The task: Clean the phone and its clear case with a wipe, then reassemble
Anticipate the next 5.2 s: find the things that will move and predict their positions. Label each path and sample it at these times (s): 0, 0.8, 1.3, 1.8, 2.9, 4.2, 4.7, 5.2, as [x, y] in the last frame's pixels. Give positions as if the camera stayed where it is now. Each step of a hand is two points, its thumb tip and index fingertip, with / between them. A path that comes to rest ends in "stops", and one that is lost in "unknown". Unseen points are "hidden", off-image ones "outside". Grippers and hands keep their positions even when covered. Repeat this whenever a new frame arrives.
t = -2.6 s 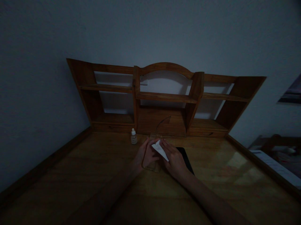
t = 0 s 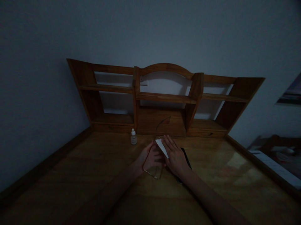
clear phone case: [155, 159] [155, 158] [155, 158] [155, 157] [153, 155] [149, 152] [157, 151] [158, 151]
white folded wipe: [162, 148] [163, 147] [163, 148] [164, 147] [160, 153] [164, 150] [169, 146] [157, 156]
left hand: [155, 142]/[164, 144] [155, 142]/[162, 145] [155, 143]/[163, 145] [155, 141]/[162, 143] [152, 142]/[159, 144] [154, 142]/[156, 142] [157, 147]/[158, 143] [153, 143]/[158, 142]
right hand: [167, 155]/[162, 140] [167, 155]/[164, 142] [168, 155]/[165, 143] [169, 156]/[166, 141] [164, 158]/[156, 145] [168, 150]/[162, 146] [169, 149]/[164, 142] [160, 162]/[154, 148]

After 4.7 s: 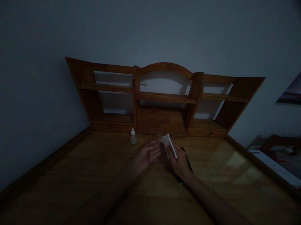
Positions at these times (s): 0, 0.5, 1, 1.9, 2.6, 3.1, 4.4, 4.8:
white folded wipe: [169, 146] [157, 155] [156, 152] stops
left hand: [157, 147]/[158, 143] [153, 142]/[158, 142] stops
right hand: [169, 149]/[164, 142] [160, 162]/[153, 148] [161, 161]/[156, 144] [154, 169]/[152, 147] [156, 160]/[153, 147] stops

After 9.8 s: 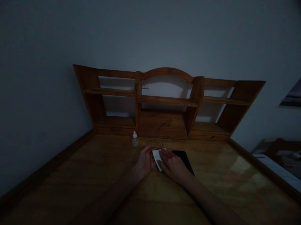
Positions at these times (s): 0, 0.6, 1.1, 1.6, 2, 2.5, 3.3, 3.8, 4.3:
clear phone case: [157, 156] [160, 159] [162, 160] [161, 160] [160, 162] [160, 160] [162, 157] [162, 155] [161, 154]
white folded wipe: [159, 159] [160, 155] [161, 154] [161, 155] [160, 156] [159, 155] [160, 150] [154, 156] [159, 151]
left hand: [153, 146]/[159, 147] [155, 145]/[161, 148] [157, 145]/[166, 149] [158, 145]/[167, 149] [157, 145]/[166, 148] [157, 146]/[165, 149] [156, 146]/[166, 147] unknown
right hand: [159, 162]/[158, 152] [161, 159]/[160, 148] [163, 158]/[160, 147] [162, 159]/[159, 147] [161, 160]/[158, 147] [161, 159]/[157, 147] [161, 158]/[160, 143] [158, 165]/[151, 153] [162, 160]/[155, 150]

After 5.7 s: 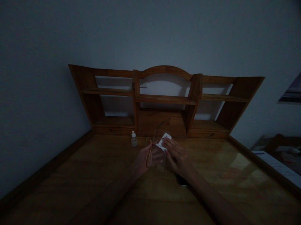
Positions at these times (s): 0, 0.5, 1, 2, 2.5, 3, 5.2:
clear phone case: [157, 154] [160, 161] [164, 160] [156, 151] [156, 154] [154, 150] [157, 153]
white folded wipe: [164, 143] [166, 141] [164, 144] [157, 155] [164, 145] [159, 149] [155, 153]
left hand: [153, 142]/[162, 143] [160, 147]/[168, 152] [160, 149]/[166, 150] [151, 143]/[157, 143] [157, 143]/[162, 144] [150, 140]/[154, 142] [152, 144]/[156, 145]
right hand: [168, 153]/[162, 144] [172, 148]/[167, 138] [166, 152]/[161, 142] [162, 164]/[153, 157] [167, 153]/[161, 144] [165, 157]/[157, 148] [158, 165]/[151, 157]

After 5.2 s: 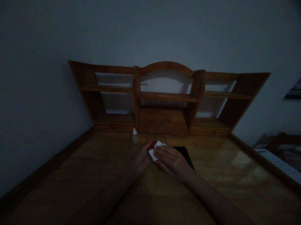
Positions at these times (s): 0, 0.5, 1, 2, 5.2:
white folded wipe: [157, 151] [156, 152] [161, 148] [177, 143] [191, 141]
black smartphone: [184, 159] [184, 159] [184, 159] [184, 159] [171, 147]
left hand: [153, 142]/[157, 143] [153, 143]/[157, 145] [150, 142]/[153, 141] [155, 142]/[157, 139] [164, 142]/[175, 143]
right hand: [159, 162]/[152, 154] [160, 162]/[152, 156] [166, 156]/[158, 149] [182, 138]/[179, 139] [193, 137]/[191, 136]

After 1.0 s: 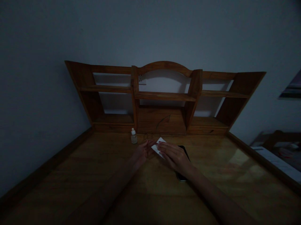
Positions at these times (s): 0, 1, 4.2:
white folded wipe: [159, 148] [175, 142] [189, 140]
black smartphone: [182, 162] [182, 162] [169, 146]
left hand: [149, 141]/[152, 141] [154, 141]/[156, 139] [162, 141]/[173, 143]
right hand: [164, 155]/[157, 148] [181, 137]/[177, 138] [192, 136]/[190, 135]

